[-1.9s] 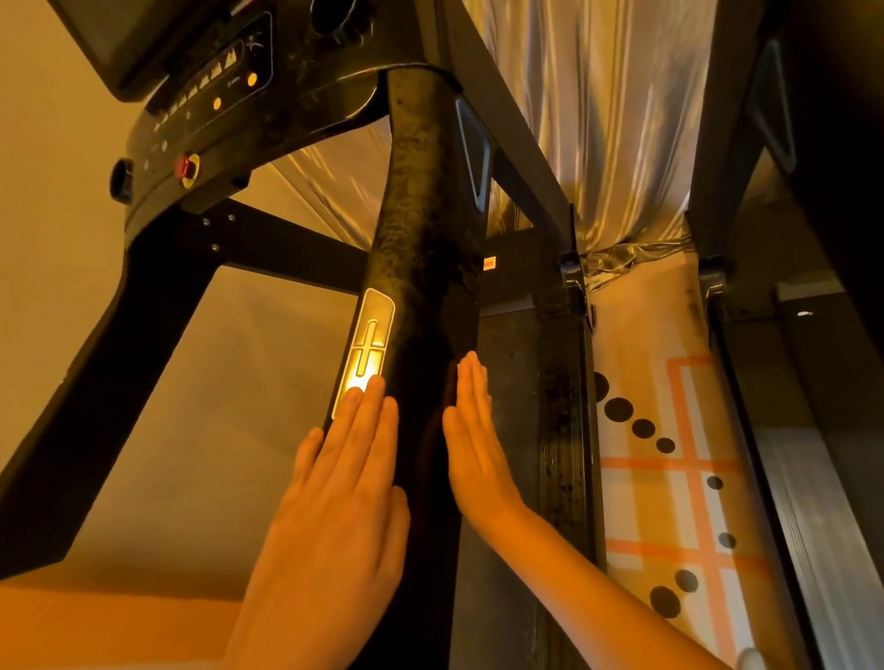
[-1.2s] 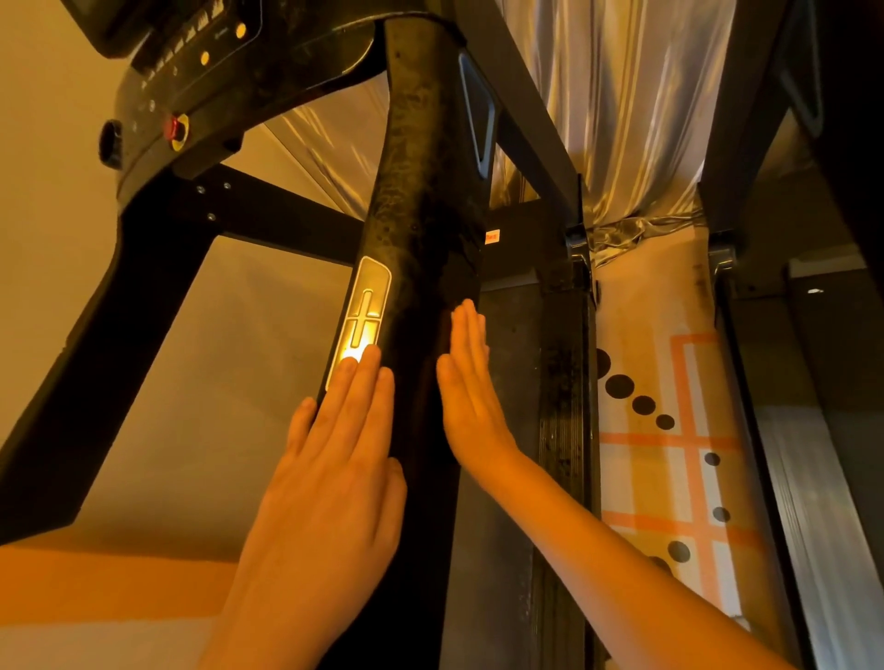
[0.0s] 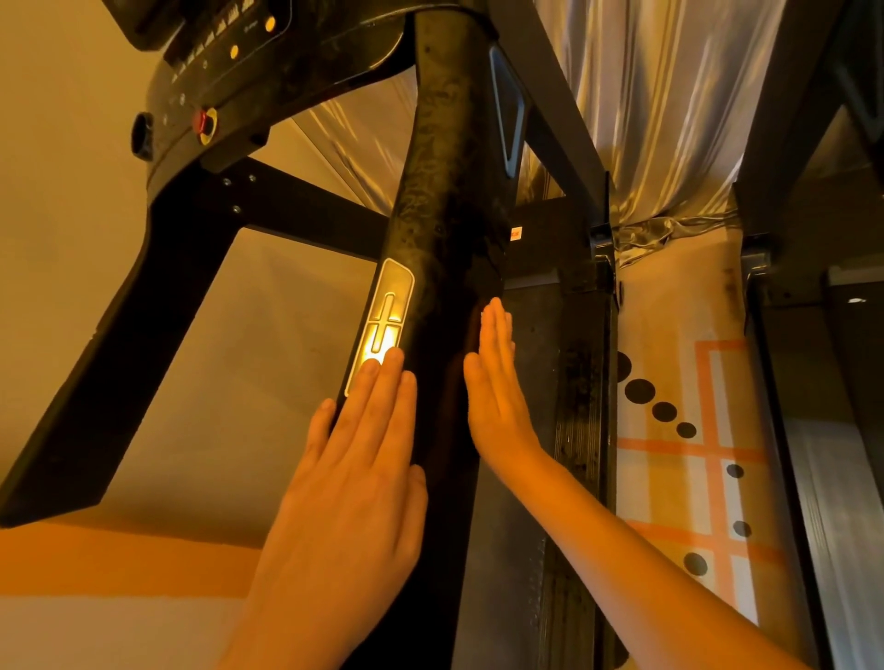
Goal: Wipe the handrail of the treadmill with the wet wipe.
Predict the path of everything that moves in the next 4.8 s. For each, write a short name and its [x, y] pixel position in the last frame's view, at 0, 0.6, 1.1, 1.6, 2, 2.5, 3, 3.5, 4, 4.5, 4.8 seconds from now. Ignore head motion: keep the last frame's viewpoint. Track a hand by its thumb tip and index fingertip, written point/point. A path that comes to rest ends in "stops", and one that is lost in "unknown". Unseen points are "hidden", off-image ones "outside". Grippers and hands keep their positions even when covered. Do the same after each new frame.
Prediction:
left hand: [419, 463]/[401, 378] [425, 450]/[410, 362] [439, 381]/[427, 297] [438, 371]/[426, 291] [441, 366]/[431, 285] [440, 365]/[430, 287] [442, 356]/[433, 268] [472, 170]/[480, 117] [484, 164]/[492, 127] stops
right hand: [469, 346]/[490, 301] [457, 315]/[475, 265] [478, 332]/[496, 289] [462, 289]/[482, 243] [469, 269]/[487, 227] [463, 265]/[480, 218] [479, 296]/[498, 257] [478, 295]/[496, 257] [479, 273]/[497, 236] [488, 241]/[504, 215] [484, 248]/[501, 222]

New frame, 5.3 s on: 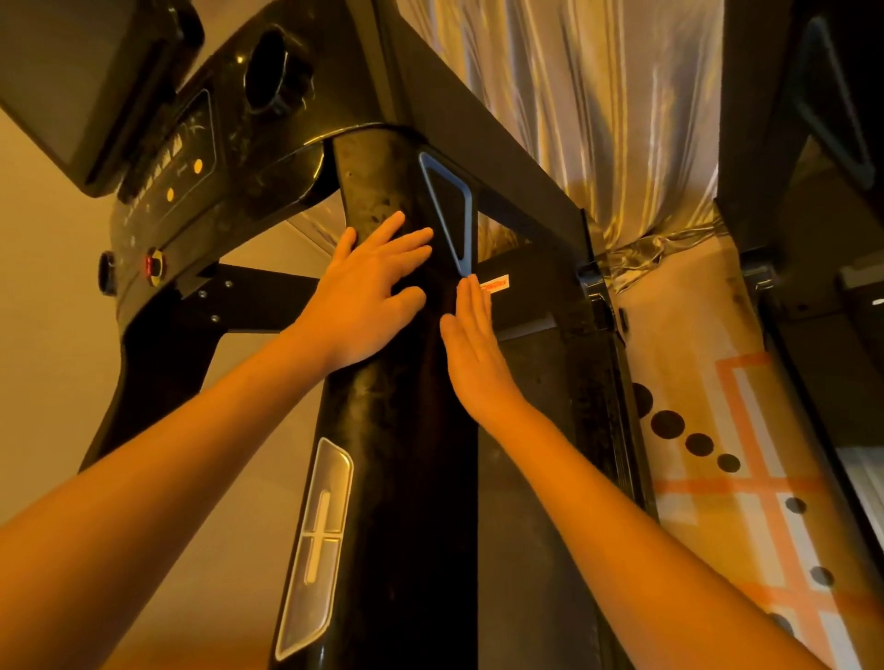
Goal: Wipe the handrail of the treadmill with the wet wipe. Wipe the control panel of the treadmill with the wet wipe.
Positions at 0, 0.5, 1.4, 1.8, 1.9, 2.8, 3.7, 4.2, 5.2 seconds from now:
white wet wipe: hidden hidden hidden hidden hidden [488, 249] [391, 252] [116, 511] outside
left hand: [422, 285]/[436, 239] [420, 291]/[439, 241] [423, 292]/[439, 239] [421, 291]/[440, 240] [423, 291]/[441, 241] [423, 288]/[438, 241] [356, 356]/[346, 287] outside/[108, 608] outside
right hand: [445, 316]/[461, 282] [447, 264]/[462, 234] [456, 225]/[469, 203] unknown

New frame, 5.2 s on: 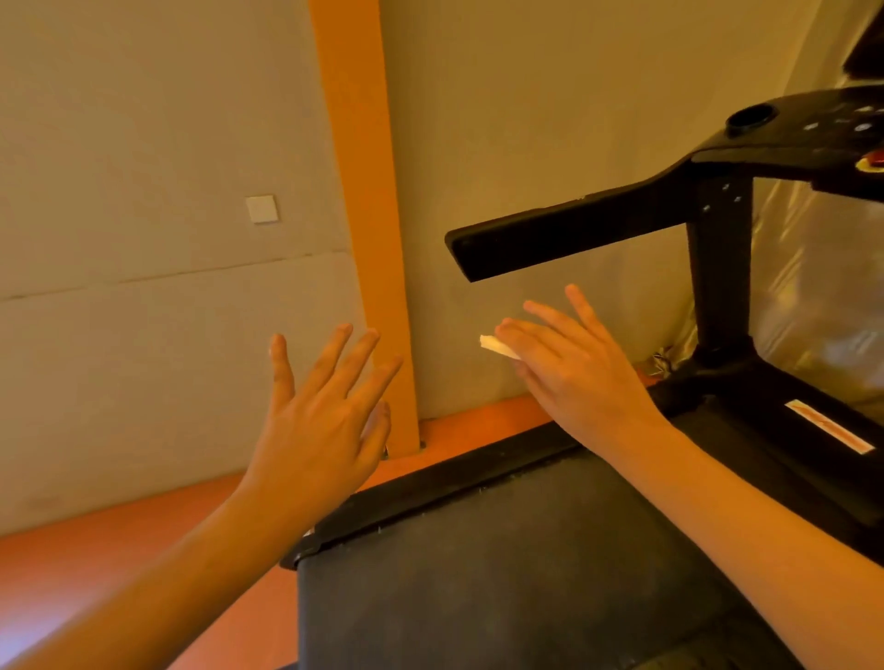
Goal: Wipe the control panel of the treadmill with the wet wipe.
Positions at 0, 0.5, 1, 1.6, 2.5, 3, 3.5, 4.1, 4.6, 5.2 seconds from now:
white wet wipe: [499, 347] [481, 307] [500, 226] [470, 186] [477, 224] [479, 227] [479, 225] [479, 230] [475, 232] [474, 242]
left hand: [384, 401]/[389, 355] [413, 333]/[415, 303] [449, 217]/[451, 198] [421, 173]/[423, 167] [473, 211]/[459, 206] [478, 236]/[464, 226] [482, 226]/[472, 216] [484, 227]/[472, 229] [469, 229]/[468, 225] [470, 223]/[465, 237]
right hand: [522, 365]/[511, 324] [486, 316]/[493, 303] [505, 234]/[508, 226] [475, 189]/[478, 186] [468, 211]/[471, 219] [474, 218]/[480, 222] [475, 218]/[482, 224] [498, 221]/[493, 225] stops

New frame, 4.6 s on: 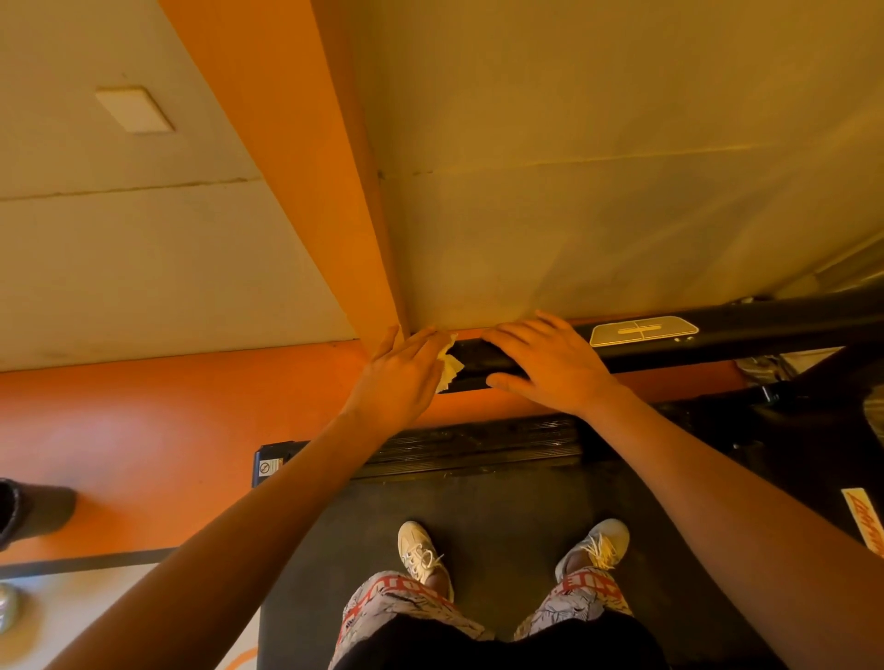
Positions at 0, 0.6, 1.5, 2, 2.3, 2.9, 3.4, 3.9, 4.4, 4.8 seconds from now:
white wet wipe: [447, 365] [441, 383] hidden hidden hidden hidden hidden hidden hidden hidden
left hand: [436, 360]/[443, 335] [440, 351]/[437, 343] [452, 362]/[439, 341] [461, 365]/[445, 343] [461, 359]/[446, 340] [446, 356]/[437, 340] [443, 360]/[432, 343] [464, 359]/[447, 338] [466, 364]/[449, 343] [464, 354]/[444, 344]
right hand: [487, 373]/[490, 337] [488, 374]/[489, 333] [556, 378]/[566, 332] [554, 364]/[566, 330] stops

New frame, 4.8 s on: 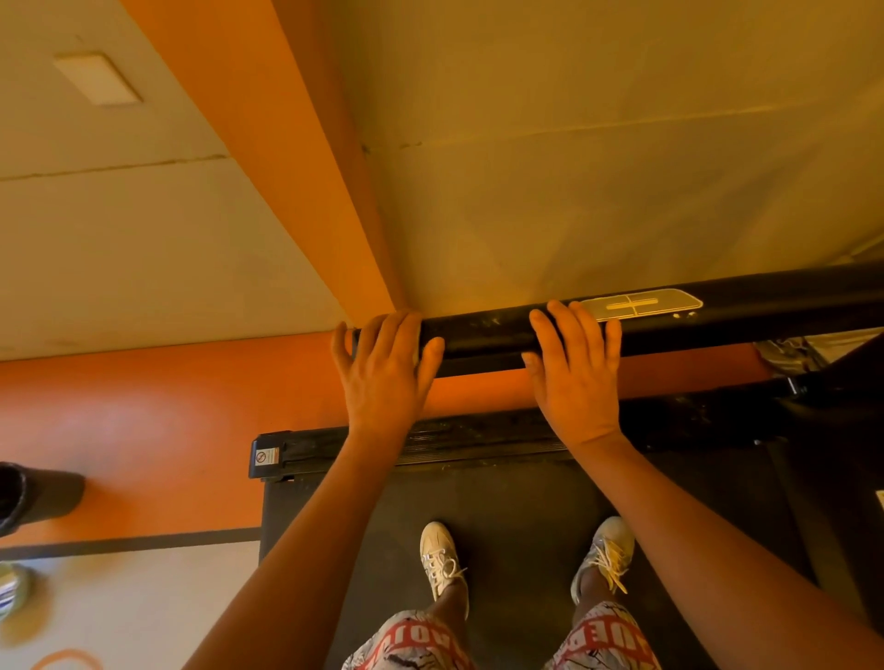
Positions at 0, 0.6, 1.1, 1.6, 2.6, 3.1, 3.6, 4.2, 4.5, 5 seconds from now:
left hand: [426, 333]/[410, 323] [439, 330]/[432, 318] [434, 331]/[433, 318] [431, 327]/[435, 315] [474, 341]/[466, 313] [484, 329]/[479, 313] [485, 331]/[480, 313] [474, 324]/[468, 312] [474, 327]/[468, 311] [498, 320]/[487, 310]
right hand: [532, 343]/[544, 306] [533, 344]/[544, 305] [532, 344]/[543, 304] [532, 343]/[544, 305] [532, 344]/[544, 305] [532, 341]/[544, 305] [531, 341]/[544, 307] [567, 342]/[564, 309] [681, 329]/[630, 305] [681, 337]/[636, 317]

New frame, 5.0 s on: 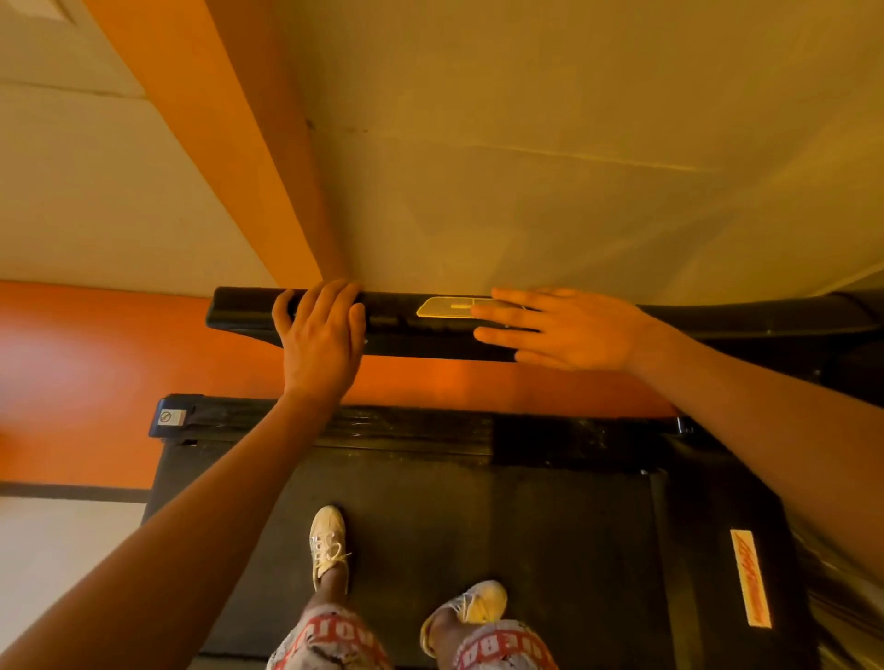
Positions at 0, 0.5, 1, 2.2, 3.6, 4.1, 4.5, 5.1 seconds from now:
white wet wipe: hidden hidden hidden hidden [426, 324] [420, 356] hidden hidden
left hand: [350, 300]/[352, 292] [347, 301]/[349, 290] [348, 302]/[353, 292] [416, 316]/[411, 288] [366, 337]/[365, 298] [362, 331]/[375, 294] [351, 337]/[387, 304] [329, 332]/[372, 320]
right hand: [517, 347]/[479, 322] [513, 356]/[476, 325] [522, 341]/[486, 311] [519, 340]/[484, 308] [486, 321]/[480, 285] [408, 310]/[427, 286] [413, 311]/[426, 284] [434, 302]/[441, 282]

